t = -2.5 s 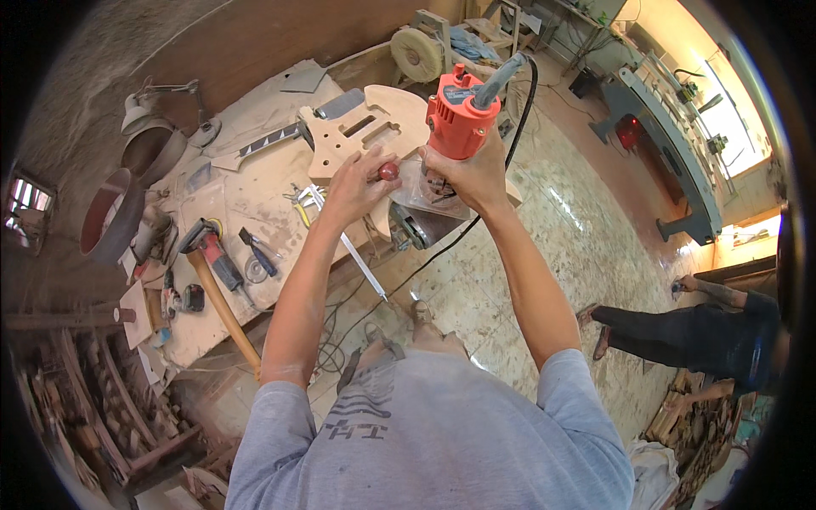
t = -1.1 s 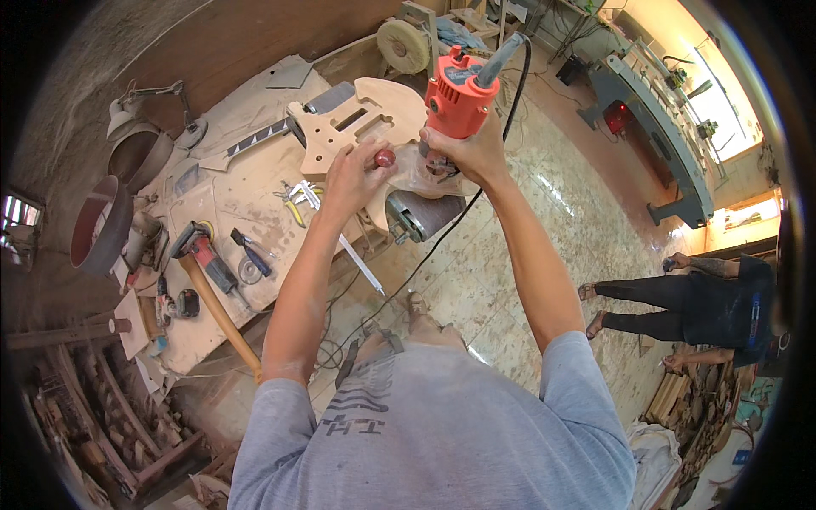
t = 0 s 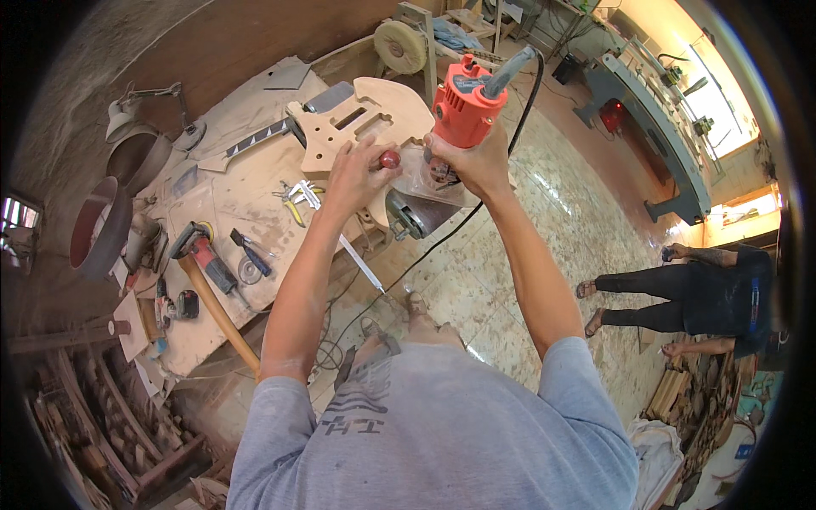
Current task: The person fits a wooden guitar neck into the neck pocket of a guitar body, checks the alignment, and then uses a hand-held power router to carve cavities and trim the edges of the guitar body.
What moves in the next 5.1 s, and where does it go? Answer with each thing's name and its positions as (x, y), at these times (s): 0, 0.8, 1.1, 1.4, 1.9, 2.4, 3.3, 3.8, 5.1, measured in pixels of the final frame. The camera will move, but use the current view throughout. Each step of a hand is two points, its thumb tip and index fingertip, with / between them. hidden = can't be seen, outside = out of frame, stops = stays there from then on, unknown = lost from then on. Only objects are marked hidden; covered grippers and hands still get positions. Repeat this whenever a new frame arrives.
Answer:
left hand: (394, 170)/(392, 146) (399, 172)/(395, 147) (401, 175)/(397, 150) (406, 173)/(399, 147) (404, 175)/(399, 150) (407, 171)/(399, 145) (408, 173)/(399, 147) (410, 175)/(404, 150) (396, 161)/(390, 136)
right hand: (427, 144)/(455, 98) (431, 136)/(451, 108) (429, 147)/(464, 101) (437, 143)/(460, 104) (432, 149)/(464, 104) (440, 136)/(458, 111) (441, 136)/(462, 111) (445, 144)/(470, 110) (426, 133)/(457, 85)

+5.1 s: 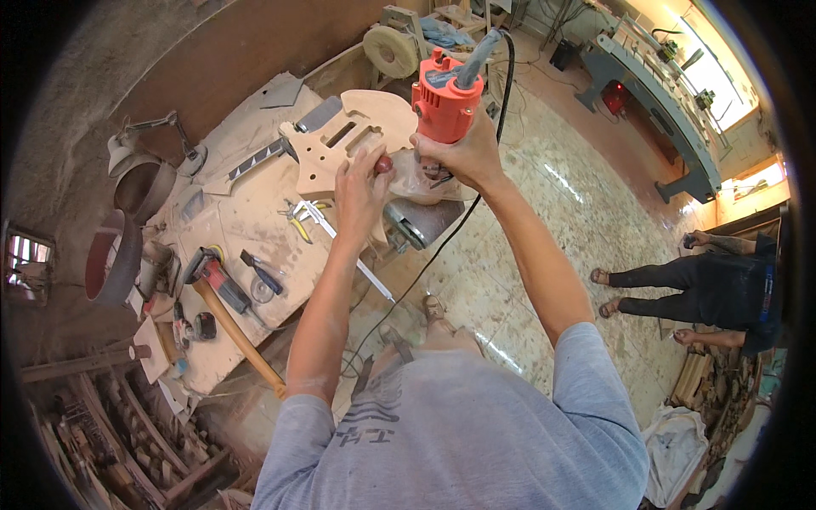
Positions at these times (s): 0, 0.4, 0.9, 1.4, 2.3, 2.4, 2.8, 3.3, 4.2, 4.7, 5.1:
orange hand-held power router: (444, 119) (434, 115) (428, 109) (433, 113) (428, 108) (432, 108) (448, 119) (462, 126) (444, 116) (434, 110) (429, 109)
left hand: (391, 173)/(382, 147) (386, 171)/(377, 146) (381, 167)/(371, 143) (385, 170)/(375, 149) (381, 168)/(371, 146) (383, 169)/(373, 147) (394, 178)/(385, 154) (406, 186)/(399, 159) (389, 175)/(380, 148) (384, 169)/(374, 143) (380, 170)/(372, 148)
right hand: (413, 144)/(441, 90) (406, 140)/(438, 79) (399, 136)/(428, 81) (407, 137)/(432, 83) (402, 132)/(425, 80) (404, 132)/(427, 83) (422, 141)/(442, 98) (435, 151)/(454, 110) (417, 137)/(438, 96) (407, 132)/(428, 90) (402, 133)/(423, 89)

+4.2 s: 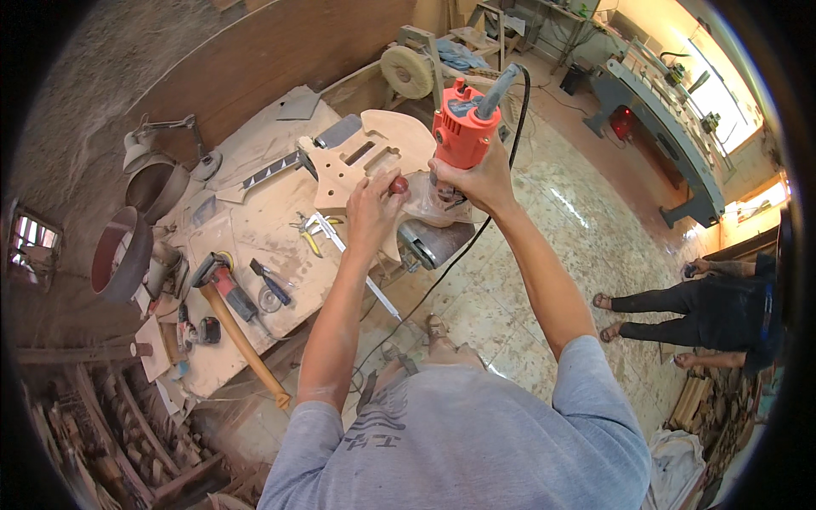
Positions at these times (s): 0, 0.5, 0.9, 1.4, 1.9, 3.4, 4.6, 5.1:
orange hand-held power router: (460, 142) (452, 135) (447, 134) (453, 141) (441, 138) stops
left hand: (404, 195)/(396, 169) (399, 189)/(392, 163) (396, 190)/(389, 168) (398, 198)/(393, 178) (392, 195)/(384, 174) stops
right hand: (435, 162)/(457, 122) (426, 156)/(447, 116) (421, 156)/(442, 115) (426, 164)/(448, 116) (414, 164)/(439, 112) (408, 163)/(435, 111) (408, 165)/(438, 109) (419, 157)/(440, 111)

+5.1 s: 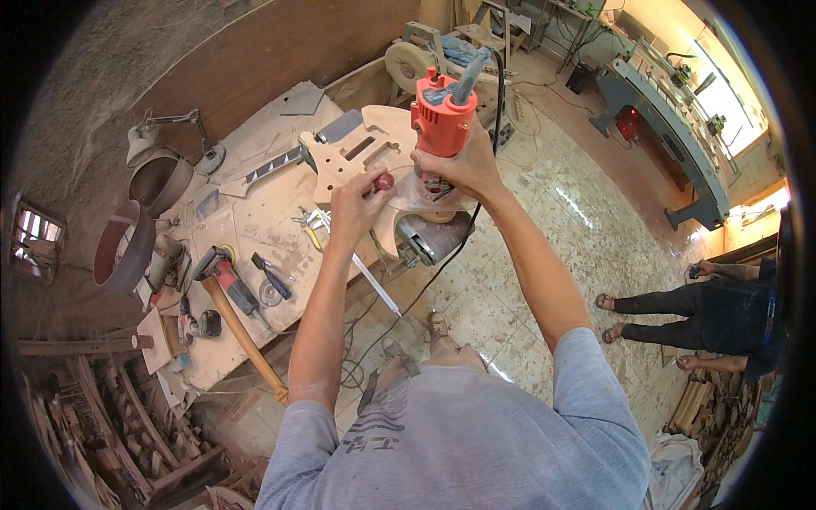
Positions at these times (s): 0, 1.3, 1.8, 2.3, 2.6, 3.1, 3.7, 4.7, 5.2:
orange hand-held power router: (440, 134) (432, 133) (430, 132) (425, 134) (423, 135) (418, 138) (421, 135) (416, 143) (414, 143)
left hand: (390, 192)/(382, 169) (386, 190)/(379, 169) (384, 189)/(377, 168) (381, 192)/(374, 170) (380, 192)/(372, 170) (375, 194)/(367, 173) (379, 193)/(371, 171) (373, 198)/(367, 177) (372, 198)/(368, 177)
right hand: (417, 152)/(439, 106) (405, 159)/(433, 104) (401, 158)/(430, 101) (398, 160)/(428, 104) (396, 162)/(428, 106) (390, 166)/(422, 107) (396, 161)/(426, 102) (391, 166)/(423, 109) (391, 168)/(422, 112)

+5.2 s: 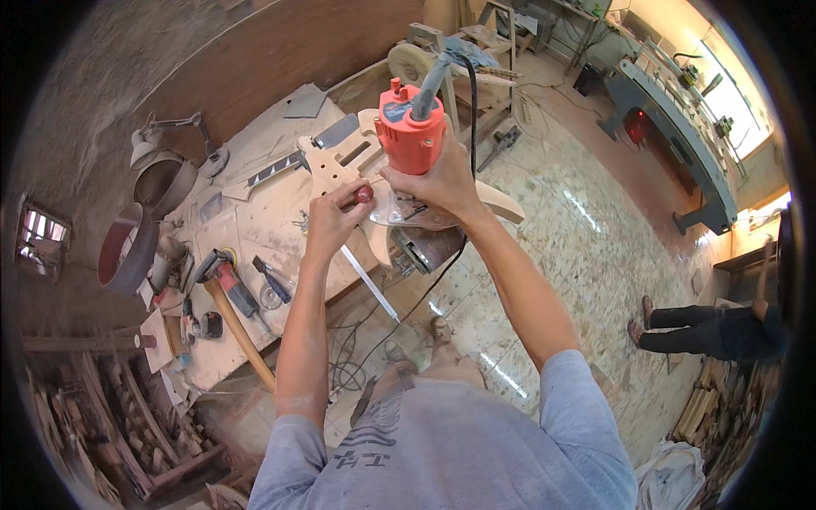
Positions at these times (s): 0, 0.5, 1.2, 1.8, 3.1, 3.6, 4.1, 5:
orange hand-held power router: (411, 148) (407, 146) (418, 140) (414, 146) (413, 147) (412, 147) (413, 150) (424, 158)
right hand: (384, 175)/(416, 116) (380, 173)/(418, 120) (388, 167)/(422, 107) (385, 173)/(416, 113) (384, 175)/(423, 123) (380, 176)/(420, 123) (379, 179)/(417, 121) (390, 186)/(426, 131)

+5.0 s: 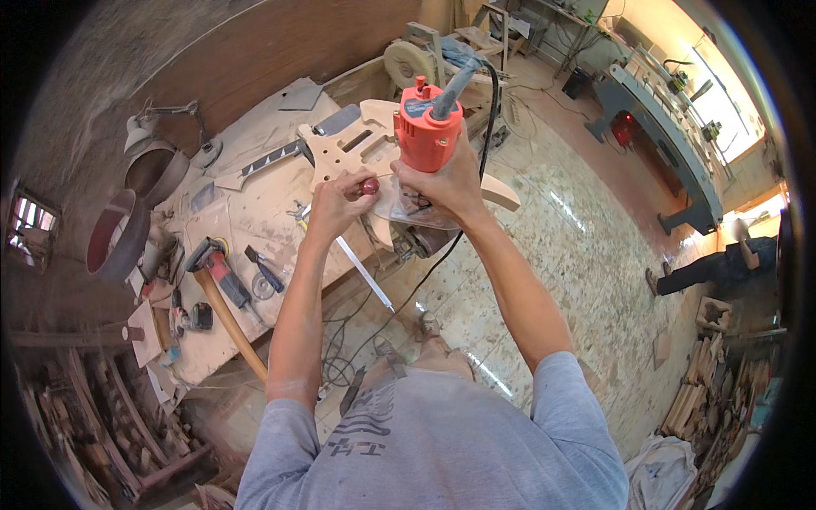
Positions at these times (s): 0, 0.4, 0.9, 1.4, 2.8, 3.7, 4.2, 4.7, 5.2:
orange hand-held power router: (426, 145) (422, 142) (416, 140) (429, 144) (416, 140) (421, 134) (423, 132) (435, 151) (427, 127)
right hand: (396, 167)/(431, 118) (392, 166)/(430, 116) (386, 162)/(424, 114) (398, 166)/(430, 114) (390, 165)/(427, 112) (396, 157)/(431, 106) (398, 155)/(432, 105) (406, 173)/(441, 119) (403, 150)/(432, 97)

